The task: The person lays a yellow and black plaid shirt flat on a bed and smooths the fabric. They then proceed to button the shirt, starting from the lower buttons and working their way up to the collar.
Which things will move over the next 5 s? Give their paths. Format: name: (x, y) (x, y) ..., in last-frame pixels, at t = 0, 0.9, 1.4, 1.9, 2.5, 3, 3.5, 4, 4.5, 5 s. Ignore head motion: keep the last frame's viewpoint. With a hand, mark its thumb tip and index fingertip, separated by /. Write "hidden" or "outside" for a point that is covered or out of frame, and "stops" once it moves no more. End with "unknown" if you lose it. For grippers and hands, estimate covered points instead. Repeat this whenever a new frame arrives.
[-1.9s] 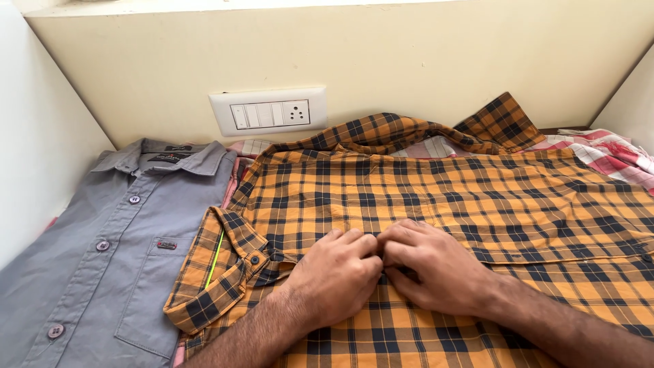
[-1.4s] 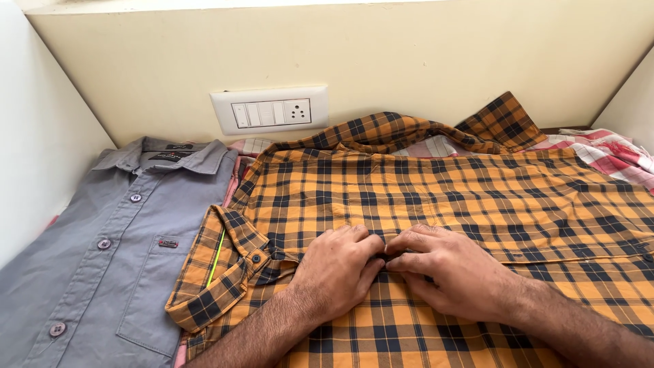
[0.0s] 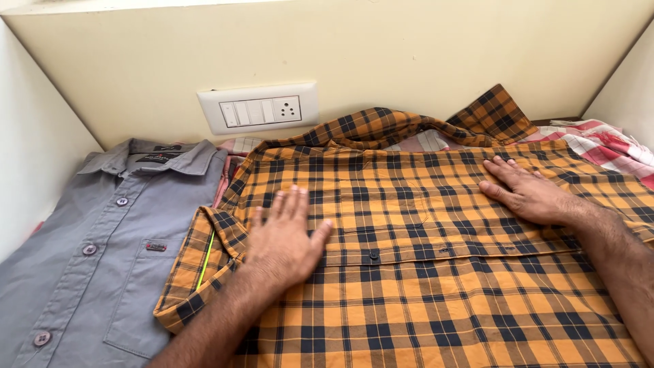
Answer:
left hand: (332, 220)/(303, 190) (347, 226)/(325, 191) (297, 211)/(267, 185) (440, 269)/(427, 239) (430, 237)/(423, 236) (437, 247)/(436, 238) (436, 243)/(434, 241) (439, 243)/(436, 239) (447, 259)/(439, 246) (452, 259)/(443, 244)
right hand: (487, 187)/(490, 162) (432, 216)/(418, 186) (452, 212)/(440, 181) (461, 239)/(445, 230) (479, 236)/(479, 238) (454, 263)/(454, 255) (448, 260)/(448, 249) (451, 259)/(446, 248) (453, 259)/(448, 249) (455, 255)/(447, 247)

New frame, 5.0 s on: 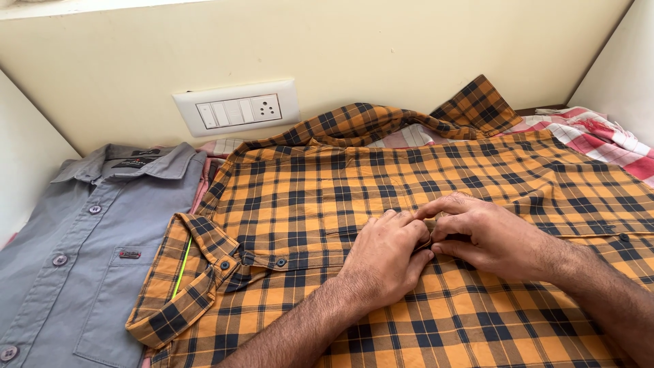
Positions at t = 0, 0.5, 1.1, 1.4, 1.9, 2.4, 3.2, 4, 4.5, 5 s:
left hand: (431, 255)/(422, 241) (429, 251)/(420, 232) (420, 249)/(419, 233) (418, 249)/(419, 232) (423, 252)/(419, 242) (420, 253)/(419, 243) (421, 251)/(415, 242) (418, 251)/(416, 241) (420, 251)/(420, 236) (418, 246)/(414, 242)
right hand: (435, 251)/(426, 243) (432, 251)/(428, 228) (433, 254)/(430, 242) (433, 254)/(432, 241) (432, 252)/(436, 241) (426, 249)/(421, 228) (428, 249)/(436, 243) (425, 243)/(430, 231) (428, 246)/(422, 222) (434, 253)/(425, 239)

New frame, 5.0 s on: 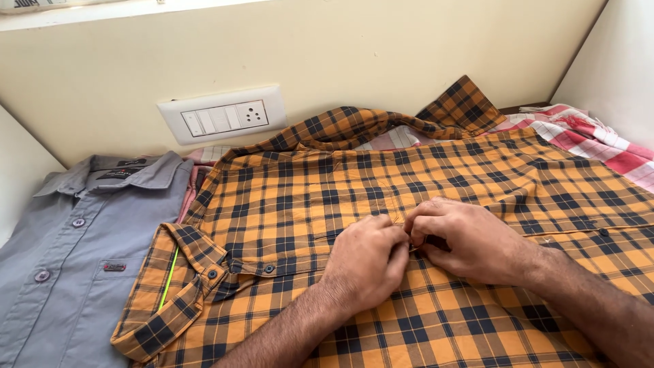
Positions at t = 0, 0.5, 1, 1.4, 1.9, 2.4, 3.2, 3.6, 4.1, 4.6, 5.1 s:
left hand: (404, 246)/(400, 243) (408, 249)/(407, 244) (406, 253)/(405, 247) (403, 251)/(402, 246) (397, 251)/(398, 245) (400, 264)/(406, 250) (403, 262)/(411, 237) (396, 259)/(393, 225) (301, 210)/(282, 179) (295, 203)/(274, 175) (276, 194)/(244, 172)
right hand: (419, 253)/(410, 239) (422, 257)/(425, 254) (425, 255)/(418, 251) (421, 263)/(409, 246) (416, 256)/(406, 240) (417, 259)/(400, 245) (429, 223)/(430, 215) (450, 202)/(437, 180) (483, 170)/(479, 172) (487, 188)/(472, 183) (488, 203)/(462, 180)

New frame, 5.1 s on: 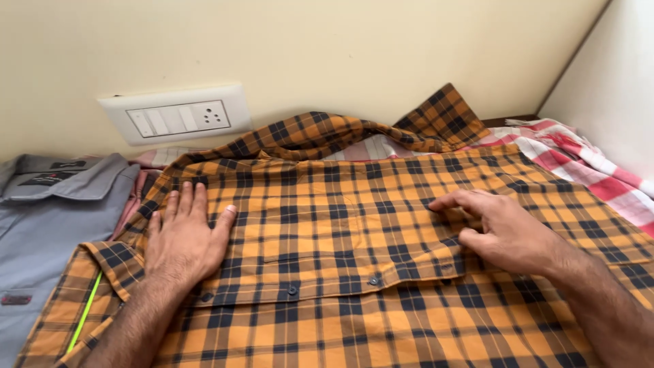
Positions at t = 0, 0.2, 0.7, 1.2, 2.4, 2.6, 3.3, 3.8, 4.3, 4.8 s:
left hand: (232, 210)/(198, 182) (238, 210)/(212, 188) (431, 272)/(449, 242) (418, 228)/(410, 229) (434, 256)/(430, 252) (433, 264)/(431, 259) (433, 262)/(435, 254) (449, 280)/(435, 273) (455, 279)/(437, 264) (448, 274)/(437, 259)
right hand: (462, 229)/(436, 201) (477, 228)/(452, 200) (484, 214)/(485, 226) (453, 277)/(445, 270) (455, 277)/(463, 271) (453, 277)/(454, 269) (452, 278)/(459, 268) (453, 267)/(457, 254) (453, 266)/(458, 251) (453, 271)/(438, 241)

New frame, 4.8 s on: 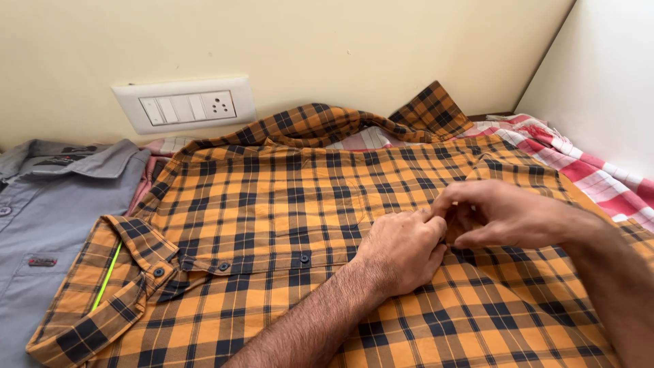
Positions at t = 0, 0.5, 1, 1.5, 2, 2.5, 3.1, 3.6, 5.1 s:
yellow and black plaid shirt: (367, 243) (366, 243) (366, 244) (365, 244) (364, 244) (364, 246) (362, 248) (362, 249) (345, 247)
left hand: (442, 248)/(432, 235) (440, 248)/(431, 235) (440, 250)/(433, 235) (435, 247)/(428, 243) (436, 248)/(436, 243) (440, 253)/(429, 245) (456, 258)/(438, 238) (440, 251)/(443, 230) (543, 233)/(550, 218)
right hand: (447, 244)/(433, 218) (438, 247)/(446, 239) (440, 241)/(442, 233) (440, 241)/(433, 234) (440, 249)/(443, 242) (465, 261)/(450, 255) (489, 188)/(491, 193) (518, 155)/(516, 173) (602, 202)/(585, 199)

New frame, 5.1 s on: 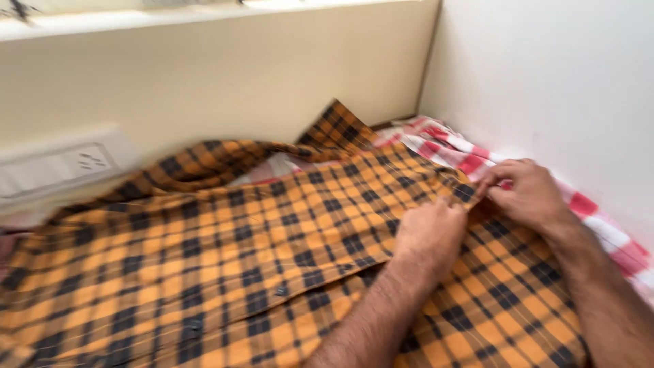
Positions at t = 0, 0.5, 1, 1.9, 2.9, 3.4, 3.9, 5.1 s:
left hand: (446, 230)/(450, 214) (440, 209)/(439, 210) (447, 216)/(446, 212) (455, 233)/(456, 225) (450, 235)/(451, 230) (457, 240)/(451, 234) (459, 237)/(448, 229) (452, 235)/(455, 217)
right hand: (492, 189)/(479, 189) (500, 173)/(497, 169) (460, 229)/(464, 230) (461, 233)/(468, 233) (458, 235)/(461, 230) (460, 234)/(468, 235) (463, 233)/(475, 230) (459, 226)/(460, 227)

